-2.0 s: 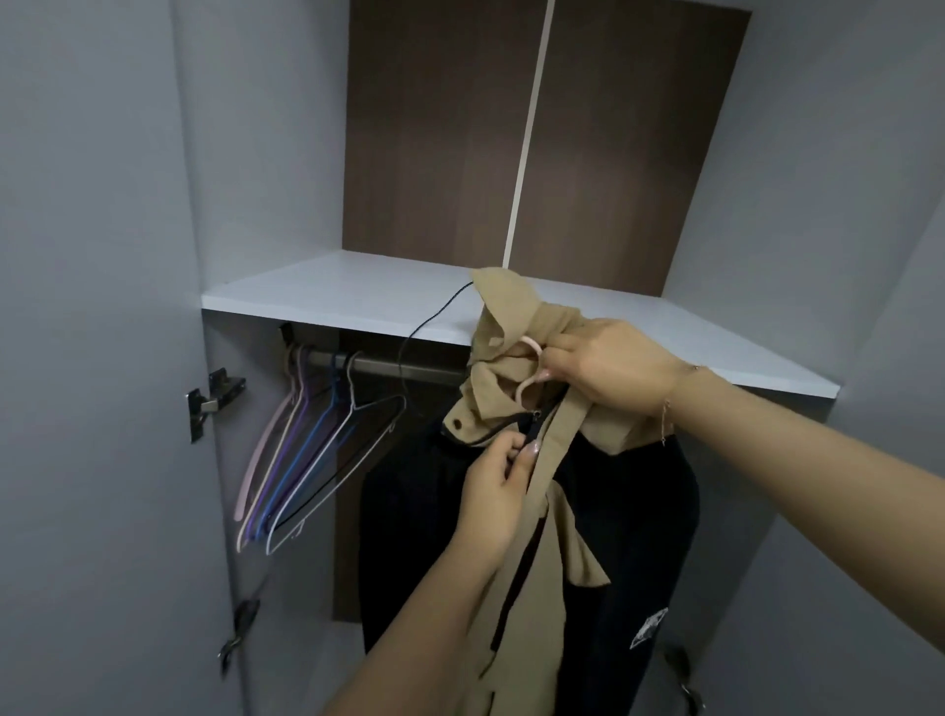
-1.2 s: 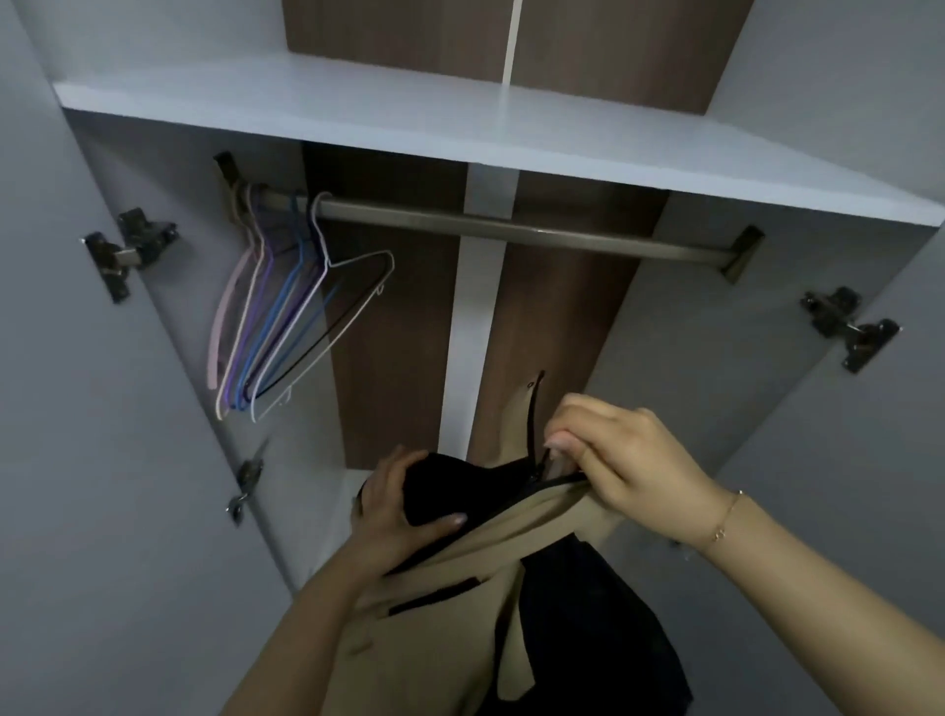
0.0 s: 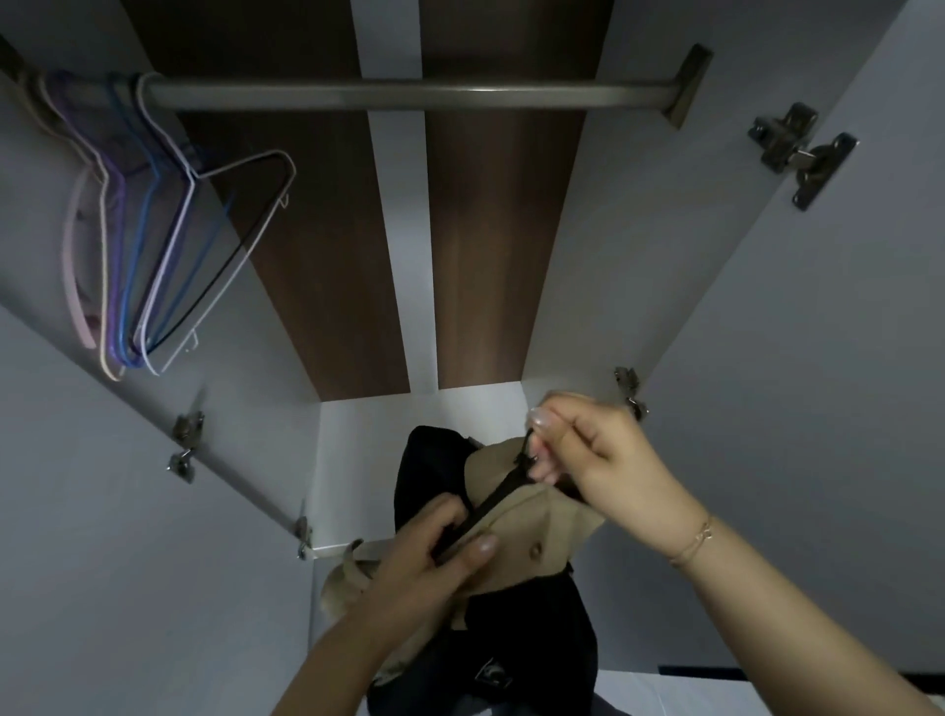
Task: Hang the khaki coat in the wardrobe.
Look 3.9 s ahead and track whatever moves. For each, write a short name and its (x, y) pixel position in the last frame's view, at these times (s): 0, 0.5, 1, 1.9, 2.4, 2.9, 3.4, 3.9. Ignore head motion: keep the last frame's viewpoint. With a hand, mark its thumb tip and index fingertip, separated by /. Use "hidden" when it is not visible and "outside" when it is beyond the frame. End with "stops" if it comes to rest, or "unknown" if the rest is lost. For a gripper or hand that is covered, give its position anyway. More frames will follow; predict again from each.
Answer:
khaki and black coat: (487, 568) (475, 571) (448, 584) (361, 595) (370, 539) (459, 489) (618, 366) (615, 300)
pink plastic hanger: hidden (475, 486) (432, 496) (348, 486) (398, 436) (509, 313) (621, 208) (650, 146)
left hand: (496, 535)/(467, 548) (426, 586)/(425, 578) (407, 577)/(408, 553) (304, 544)/(321, 506) (344, 426)/(342, 442) (437, 303)/(438, 320) (530, 221)/(541, 209) (545, 205)/(554, 189)
right hand: (532, 410)/(536, 453) (546, 464)/(534, 490) (431, 488)/(439, 509) (350, 429)/(350, 467) (401, 320)/(400, 388) (565, 395)/(573, 345) (657, 259)/(654, 273) (654, 183)/(644, 195)

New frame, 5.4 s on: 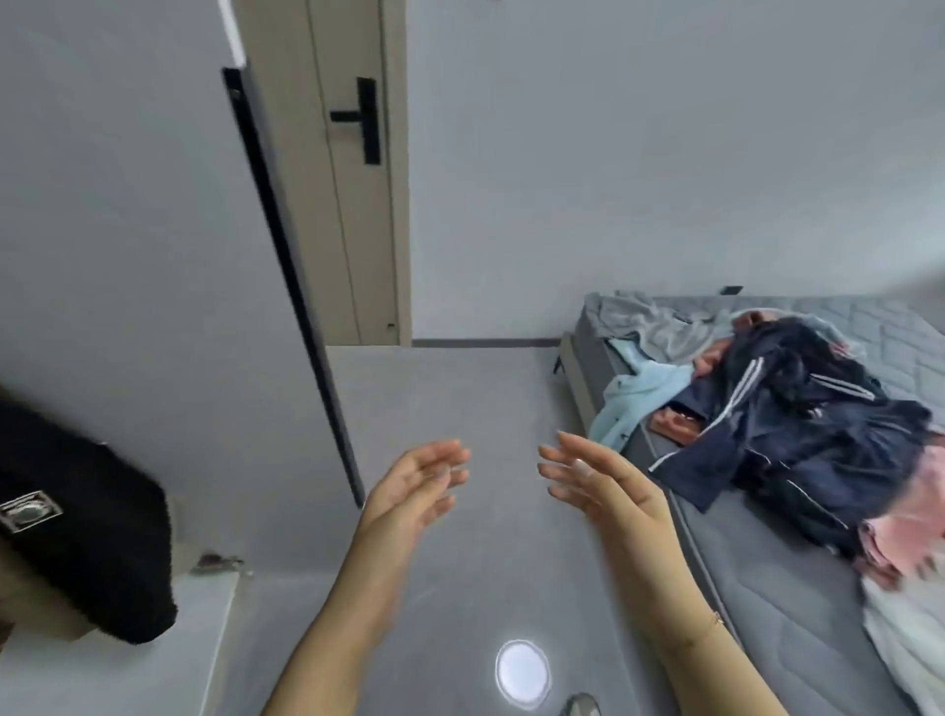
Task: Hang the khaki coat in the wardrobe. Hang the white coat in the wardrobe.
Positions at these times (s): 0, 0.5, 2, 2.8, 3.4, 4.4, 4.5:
white zip coat with red stripes: (908, 635) (908, 635) outside outside outside (930, 646) (932, 640)
left hand: (446, 473)/(461, 451) outside outside outside outside outside outside
right hand: (571, 464)/(555, 436) outside outside outside outside outside outside

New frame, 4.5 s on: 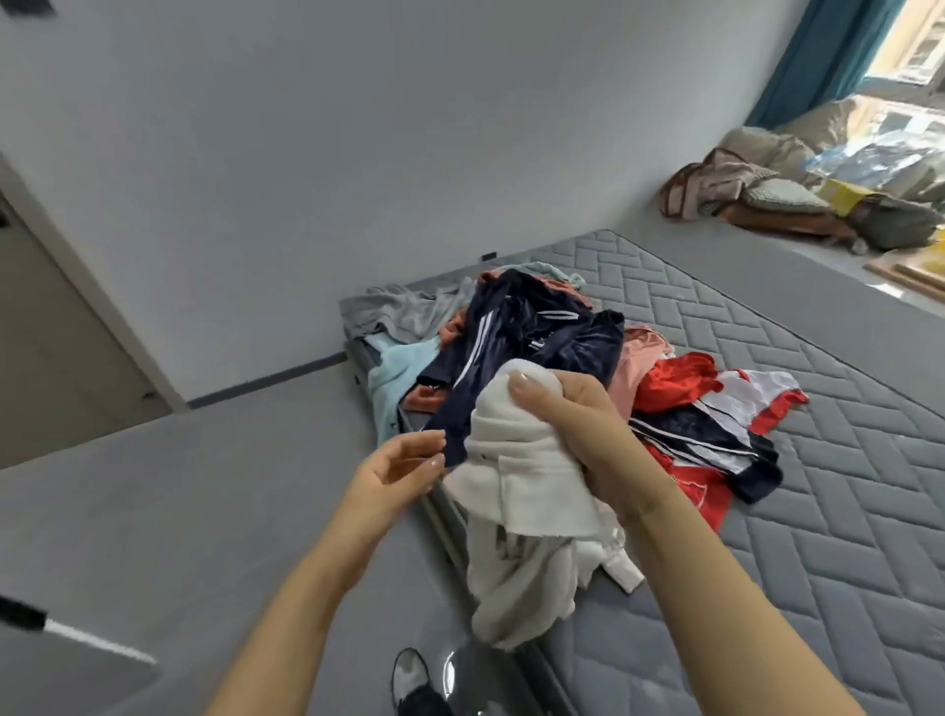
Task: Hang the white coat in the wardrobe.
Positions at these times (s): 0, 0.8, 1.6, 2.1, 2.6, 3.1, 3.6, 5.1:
white zip coat with red stripes: (532, 509) outside hidden hidden hidden hidden hidden hidden
left hand: (447, 461)/(450, 434) outside unknown
right hand: (509, 379)/(506, 413) outside unknown

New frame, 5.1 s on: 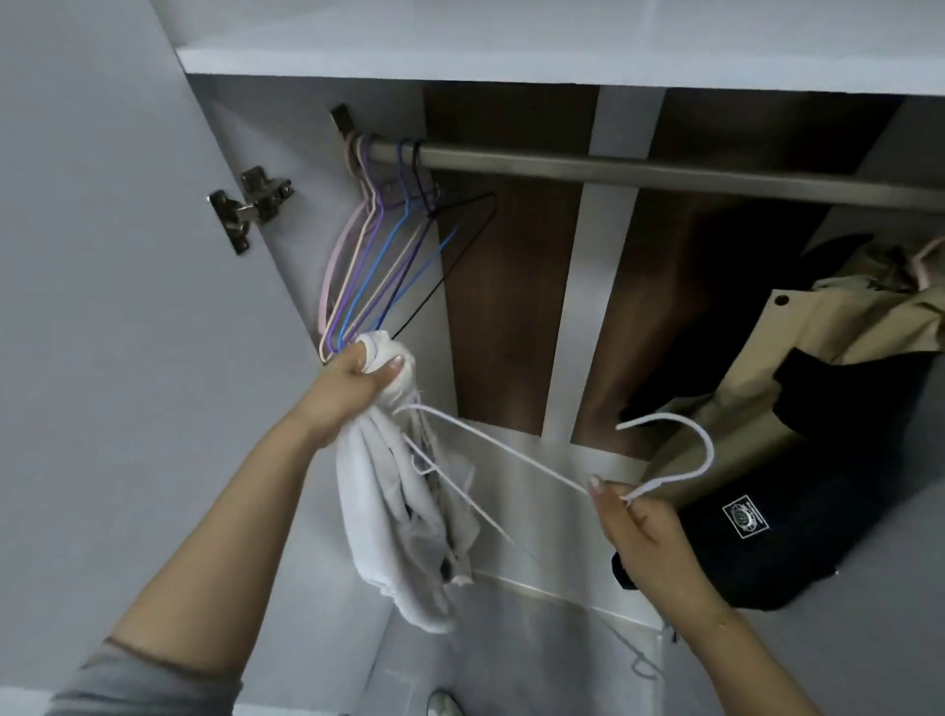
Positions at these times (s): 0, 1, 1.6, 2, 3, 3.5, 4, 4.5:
white zip coat with red stripes: (402, 495) outside outside (318, 655) outside (548, 706) outside outside
white wire hanger: (569, 524) (599, 612) (457, 324) (261, 231) (475, 537) (581, 533) (536, 430) (591, 488)
left hand: (400, 356)/(402, 361) (549, 607)/(517, 604) (280, 448)/(334, 435) (93, 428)/(188, 427) (352, 540)/(285, 570) (473, 619)/(480, 553) (422, 499)/(404, 523) (478, 557)/(478, 513)
right hand: (589, 486)/(629, 533) (623, 580)/(671, 667) (508, 652)/(502, 615) (412, 608)/(404, 594) (663, 469)/(764, 505) (706, 340)/(660, 402) (809, 527)/(782, 535) (743, 473)/(693, 512)

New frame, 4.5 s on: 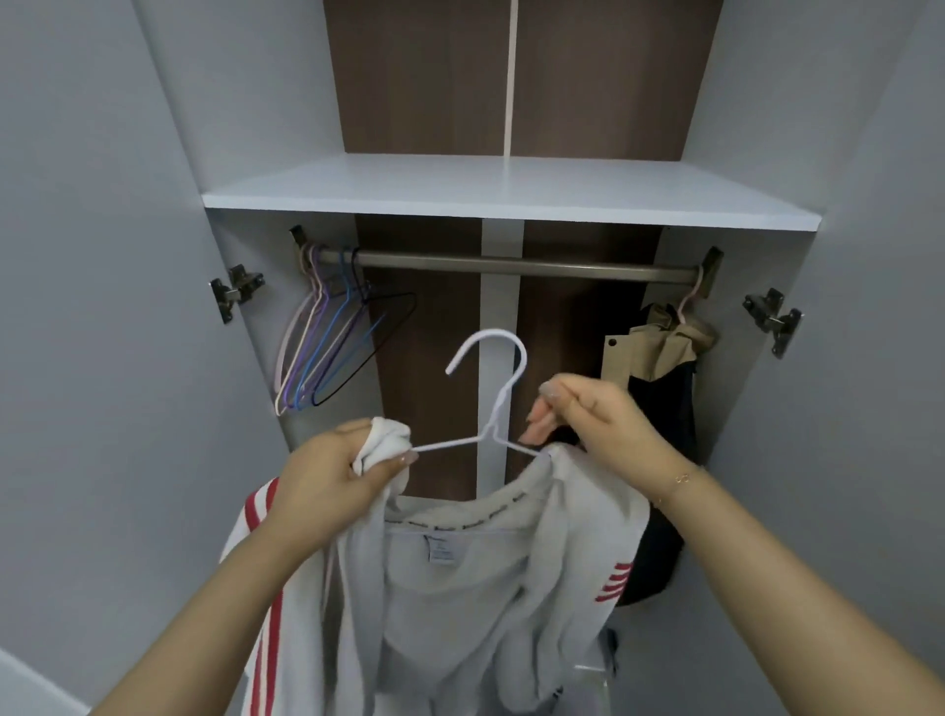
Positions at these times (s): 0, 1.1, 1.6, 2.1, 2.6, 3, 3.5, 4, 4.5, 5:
white zip coat with red stripes: (450, 590) (442, 582) (443, 538) (462, 399) (527, 192) (527, 222) (521, 251) (510, 268) (498, 289) (498, 289)
white wire hanger: (487, 447) (458, 428) (467, 391) (518, 236) (550, 24) (526, 162) (521, 197) (522, 172) (516, 149) (516, 149)
left hand: (412, 452)/(412, 443) (349, 383)/(343, 386) (357, 383)/(343, 376) (387, 155)/(388, 198) outside (494, 106)/(485, 127) (491, 161)/(479, 155) (489, 124)/(482, 140) (470, 287)/(484, 282) (453, 446)/(471, 464)
right hand: (543, 389)/(528, 419) (495, 409)/(496, 423) (498, 360)/(492, 367) (551, 167)/(560, 179) outside (589, 107)/(591, 118) (577, 154)/(580, 158) (557, 162)/(563, 177) (551, 311)/(542, 289) (616, 421)/(585, 420)

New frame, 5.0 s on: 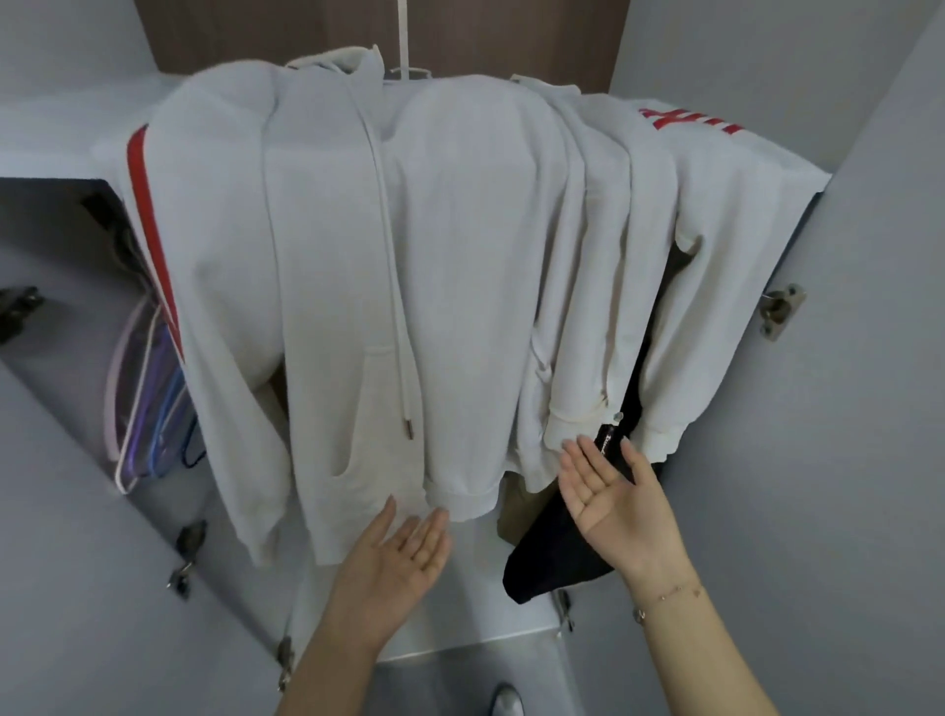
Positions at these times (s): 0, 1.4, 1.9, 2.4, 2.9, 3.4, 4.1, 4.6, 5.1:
white zip coat with red stripes: (450, 295) (453, 342) (488, 301) (503, 302) (530, 312) (520, 305) (479, 298) (452, 299) (470, 295)
left hand: (407, 500)/(430, 509) (482, 587)/(482, 542) (535, 529)/(534, 511) (551, 518)/(531, 502) (669, 488)/(637, 471) (641, 500)/(638, 486) (573, 524)/(540, 497) (486, 564)/(474, 548) (582, 272)/(555, 286)
right hand: (610, 439)/(570, 440) (613, 491)/(581, 487) (598, 525)/(593, 518) (628, 535)/(602, 510) (684, 509)/(640, 489) (668, 504)/(633, 479) (588, 464)/(598, 496) (597, 177)/(598, 209) (561, 186)/(561, 226)

